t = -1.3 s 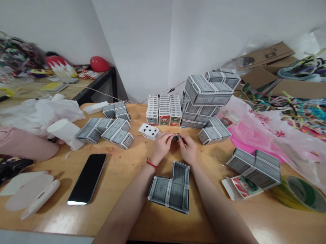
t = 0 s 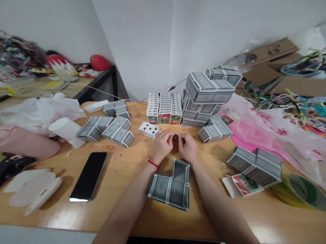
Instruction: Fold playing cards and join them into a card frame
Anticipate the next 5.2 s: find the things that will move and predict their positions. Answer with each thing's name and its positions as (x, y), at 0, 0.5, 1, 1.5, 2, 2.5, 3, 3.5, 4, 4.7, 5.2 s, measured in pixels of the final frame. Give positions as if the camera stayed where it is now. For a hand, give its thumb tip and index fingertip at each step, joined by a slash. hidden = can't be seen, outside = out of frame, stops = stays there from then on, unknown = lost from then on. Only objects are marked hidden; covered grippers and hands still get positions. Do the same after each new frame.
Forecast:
black-suit playing card: hidden (161, 132) (167, 134) (173, 137) hidden hidden hidden (174, 136) hidden hidden (171, 139)
left hand: (171, 137)/(174, 136) (162, 135)/(165, 130) (173, 138)/(175, 136) (170, 138)/(175, 136) (174, 138)/(175, 138) (176, 137)/(171, 139) (175, 137)/(173, 137) (172, 137)/(176, 135) (176, 137)/(177, 136) (171, 138)/(176, 135) (167, 137)/(170, 137)

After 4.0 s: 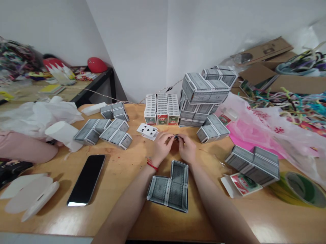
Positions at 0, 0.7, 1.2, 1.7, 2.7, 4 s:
black-suit playing card: (176, 138) (173, 137) (172, 140) (174, 132) (171, 134) (171, 135)
left hand: (173, 138)/(174, 137) (169, 138)/(174, 136) (165, 138)/(168, 137) (165, 137)/(163, 133) (164, 137)/(161, 135) (162, 137)/(161, 136)

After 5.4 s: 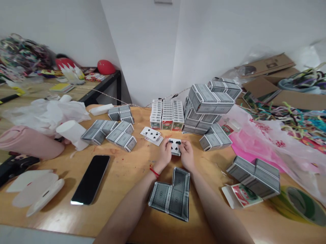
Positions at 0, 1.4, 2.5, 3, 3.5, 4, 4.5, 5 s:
right hand: (180, 145)/(180, 144) (180, 146)/(178, 145) (175, 147)/(175, 148) (179, 148)/(175, 145) (177, 147)/(175, 146) (178, 147)/(175, 144) (178, 149)/(175, 142) (180, 146)/(177, 143)

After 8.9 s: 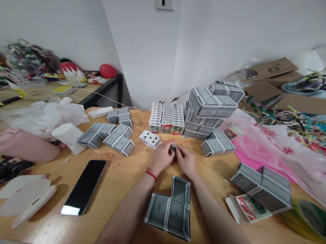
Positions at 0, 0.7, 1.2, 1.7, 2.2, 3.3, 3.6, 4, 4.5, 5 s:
black-suit playing card: hidden hidden (171, 146) hidden hidden hidden hidden hidden hidden (172, 154)
left hand: (171, 151)/(174, 142) (171, 147)/(174, 141) (172, 148)/(175, 143) (172, 148)/(175, 144) (171, 146)/(174, 144) (171, 150)/(175, 144) (171, 150)/(174, 146) (170, 148)/(173, 144) (171, 150)/(173, 145) (169, 152)/(170, 148)

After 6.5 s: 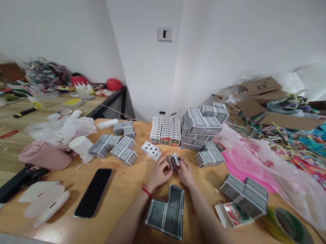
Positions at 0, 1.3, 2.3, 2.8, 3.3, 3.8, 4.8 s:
left hand: (171, 171)/(170, 170) (169, 171)/(169, 158) (169, 172)/(167, 160) (169, 173)/(169, 161) (169, 173)/(168, 161) (169, 173)/(170, 160) (174, 176)/(171, 160)
right hand: (179, 161)/(177, 159) (173, 165)/(173, 161) (171, 168)/(172, 159) (171, 167)/(172, 160) (170, 168)/(171, 161) (171, 166)/(172, 160) (173, 168)/(172, 160)

